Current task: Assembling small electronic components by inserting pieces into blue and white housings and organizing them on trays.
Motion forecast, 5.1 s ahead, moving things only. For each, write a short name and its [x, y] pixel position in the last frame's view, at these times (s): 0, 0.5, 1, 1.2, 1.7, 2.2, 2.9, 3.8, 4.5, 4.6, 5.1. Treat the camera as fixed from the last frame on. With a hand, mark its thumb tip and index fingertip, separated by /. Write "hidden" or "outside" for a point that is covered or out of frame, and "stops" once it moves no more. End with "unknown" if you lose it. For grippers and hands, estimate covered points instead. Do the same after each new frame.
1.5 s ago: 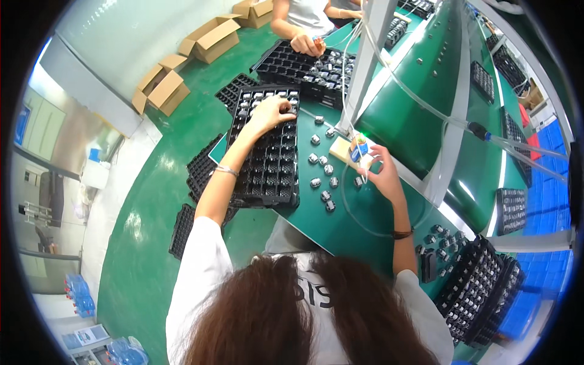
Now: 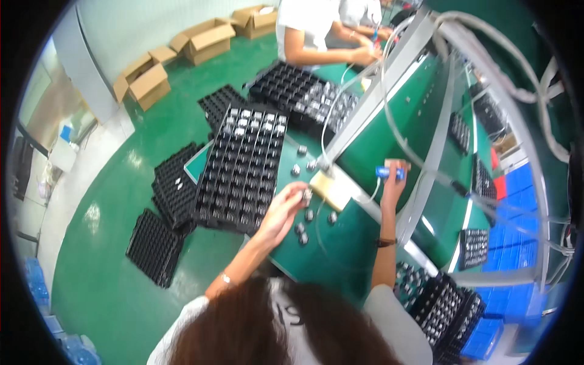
blue and orange corded tool: [391, 172] [338, 205] [339, 207] [347, 188] [341, 183] [340, 182] [398, 166] [345, 215] [343, 184] stops
small metal component: [308, 194] [319, 200] [321, 202] hidden hidden hidden hidden [400, 164] stops
small metal component: hidden hidden hidden hidden hidden [236, 127] [299, 213] [327, 211] hidden hidden hidden
left hand: [300, 194]/[306, 187] [314, 204]/[318, 193] [318, 209]/[315, 189] [291, 183]/[290, 167] [238, 127]/[243, 120] [236, 130]/[234, 126] [295, 200]/[307, 204] [328, 218]/[327, 198] [237, 130]/[240, 118] [232, 127]/[234, 118] [223, 119]/[225, 114]
right hand: [394, 165]/[395, 162] [338, 197]/[339, 188] [334, 202]/[334, 192] [342, 183]/[346, 180] [328, 189]/[344, 179] [329, 185]/[339, 178] [393, 163]/[399, 162] [339, 212]/[336, 203] [330, 187]/[341, 180] [331, 193]/[346, 180] [348, 202]/[362, 192]

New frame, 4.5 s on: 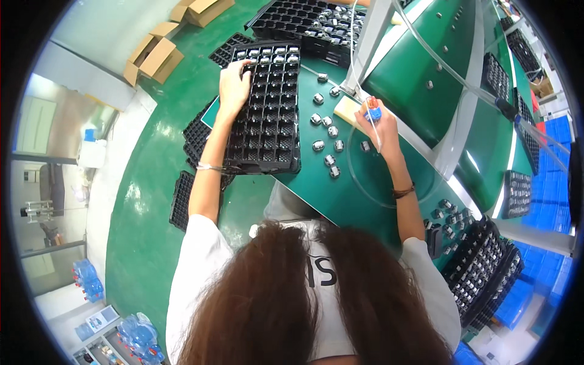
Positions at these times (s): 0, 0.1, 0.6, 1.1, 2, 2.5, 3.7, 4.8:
blue and orange corded tool: [372, 111] [371, 113] [370, 114] [370, 111] [426, 95] [421, 106] [370, 113] [434, 93]
small metal component: hidden hidden hidden [239, 69] [329, 124] [358, 125] hidden hidden
small metal component: hidden hidden hidden hidden hidden hidden [290, 57] [356, 124]
left hand: [247, 72]/[248, 60] [243, 71]/[243, 62] [232, 66]/[233, 60] [236, 73]/[237, 68] [317, 130]/[313, 118] [348, 129]/[352, 122] [293, 63]/[292, 56] [348, 118]/[353, 112]
right hand: [358, 115]/[369, 106] [359, 121]/[374, 106] [381, 131]/[395, 119] [361, 128]/[378, 107] [418, 88]/[425, 89] [421, 98]/[417, 97] [357, 123]/[372, 110] [424, 88]/[432, 90]

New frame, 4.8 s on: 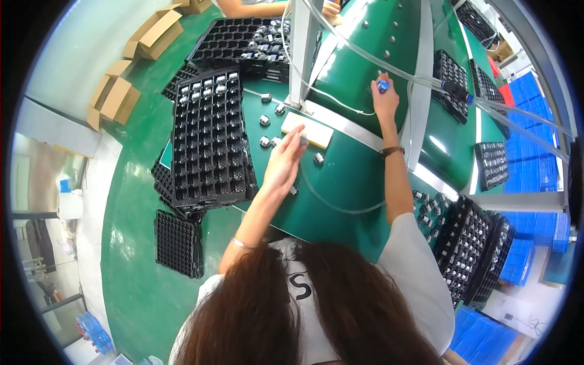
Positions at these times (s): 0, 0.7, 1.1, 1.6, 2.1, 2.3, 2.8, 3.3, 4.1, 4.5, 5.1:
blue and orange corded tool: [383, 86] [328, 141] [321, 122] [312, 123] [350, 97] [378, 87] [346, 123] [329, 133] [314, 127] stops
small metal component: [303, 141] [306, 145] hidden hidden hidden hidden [365, 89] [365, 89] [365, 89] [365, 89] hidden
small metal component: hidden hidden hidden hidden [262, 136] [283, 143] [312, 136] [312, 136] hidden hidden hidden
left hand: [295, 136]/[300, 128] [312, 148]/[308, 134] [217, 99]/[217, 90] [218, 87]/[216, 84] [253, 131]/[261, 130] [275, 139]/[281, 131] [310, 139]/[312, 131] [304, 137]/[299, 126] [223, 166]/[188, 129] unknown
right hand: [372, 83]/[381, 83] [320, 135]/[316, 131] [307, 125]/[314, 120] [323, 148]/[336, 124] [337, 97]/[345, 89] [366, 84]/[374, 81] [342, 110]/[335, 111] [321, 128]/[319, 127] [365, 146]/[378, 129] unknown

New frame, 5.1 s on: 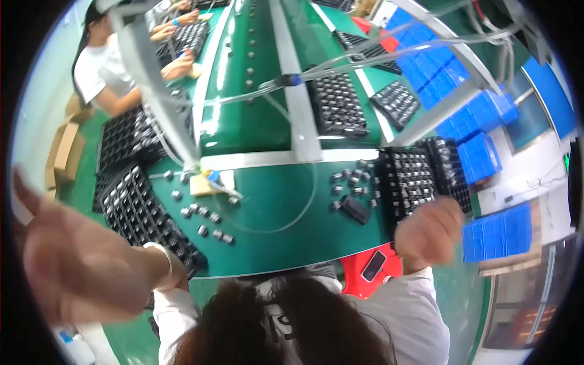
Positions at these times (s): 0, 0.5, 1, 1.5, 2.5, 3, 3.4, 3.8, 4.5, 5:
blue and orange corded tool: [213, 178] [213, 178] [213, 178] [213, 178] [213, 178] [213, 178] [213, 178] [223, 174] [263, 100] [249, 137]
black tray full of components: [338, 105] [350, 113] [344, 119] [342, 111] [426, 205] [420, 203] [412, 194] stops
small metal component: hidden hidden hidden hidden hidden hidden hidden hidden [187, 216] [222, 192]
right hand: [417, 226]/[421, 221] [369, 108]/[374, 110] [362, 107]/[364, 117] [369, 100]/[364, 108] [446, 191]/[442, 191] [432, 189]/[433, 181] [256, 176]/[253, 154] [220, 188]/[221, 169] [255, 102]/[262, 95] [247, 126]/[244, 128]

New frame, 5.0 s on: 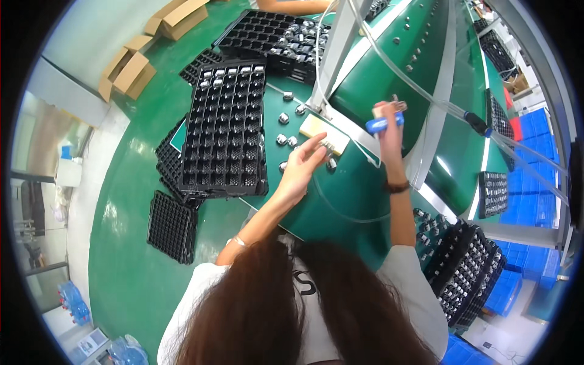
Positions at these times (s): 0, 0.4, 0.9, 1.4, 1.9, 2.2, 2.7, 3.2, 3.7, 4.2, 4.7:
blue and orange corded tool: [386, 120] [346, 157] [339, 128] [335, 129] [339, 132] [338, 129] [358, 121] [406, 103] [344, 156] [339, 146] [337, 128]
small metal component: [326, 145] [333, 155] hidden hidden hidden hidden hidden hidden [404, 81] stops
small metal component: hidden hidden hidden hidden [214, 75] [254, 105] [276, 159] [315, 159] [326, 154] hidden hidden
left hand: [321, 149]/[325, 138] [327, 163]/[326, 144] [247, 113]/[245, 98] [220, 80]/[221, 70] [217, 74]/[215, 72] [242, 95]/[250, 96] [268, 155]/[276, 144] [310, 156]/[316, 149] [322, 156]/[326, 148] [299, 149]/[298, 135] [208, 84]/[207, 78]
right hand: [384, 107]/[379, 106] [344, 146]/[341, 141] [330, 123]/[338, 123] [329, 148]/[353, 126] [325, 133]/[336, 127] [326, 132]/[336, 125] [344, 117]/[352, 112] [396, 97]/[405, 98] [341, 148]/[337, 142] [330, 141]/[330, 139] [326, 128]/[334, 124]

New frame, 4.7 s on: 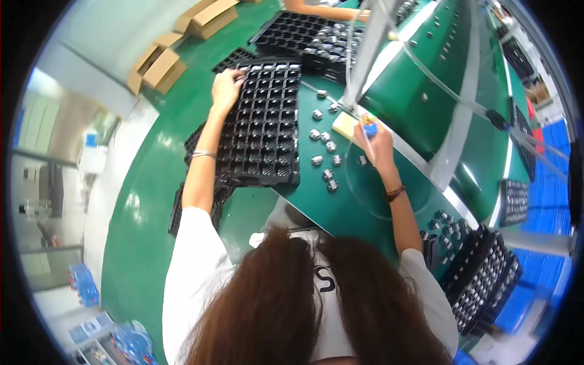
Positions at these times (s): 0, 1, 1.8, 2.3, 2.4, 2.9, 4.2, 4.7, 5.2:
blue and orange corded tool: [369, 126] [425, 104] [373, 147] [369, 151] [370, 151] [374, 133] [367, 130] [393, 113] [430, 108]
small metal component: hidden [285, 130] [355, 145] [350, 151] [352, 152] hidden hidden hidden hidden
small metal component: hidden hidden hidden hidden hidden hidden [279, 63] [316, 165] [342, 159]
left hand: [245, 79]/[244, 74] [273, 123]/[287, 120] [350, 149]/[353, 141] [348, 156]/[349, 147] [348, 157]/[349, 148] [328, 140]/[324, 124] [272, 60]/[276, 59] [309, 160]/[317, 153] [336, 158]/[342, 153]
right hand: [358, 127]/[366, 124] [419, 98]/[425, 97] [371, 137]/[365, 133] [362, 146]/[358, 141] [361, 146]/[357, 141] [366, 130]/[366, 129] [365, 146]/[380, 123] [383, 110]/[391, 106] [421, 101]/[429, 102]

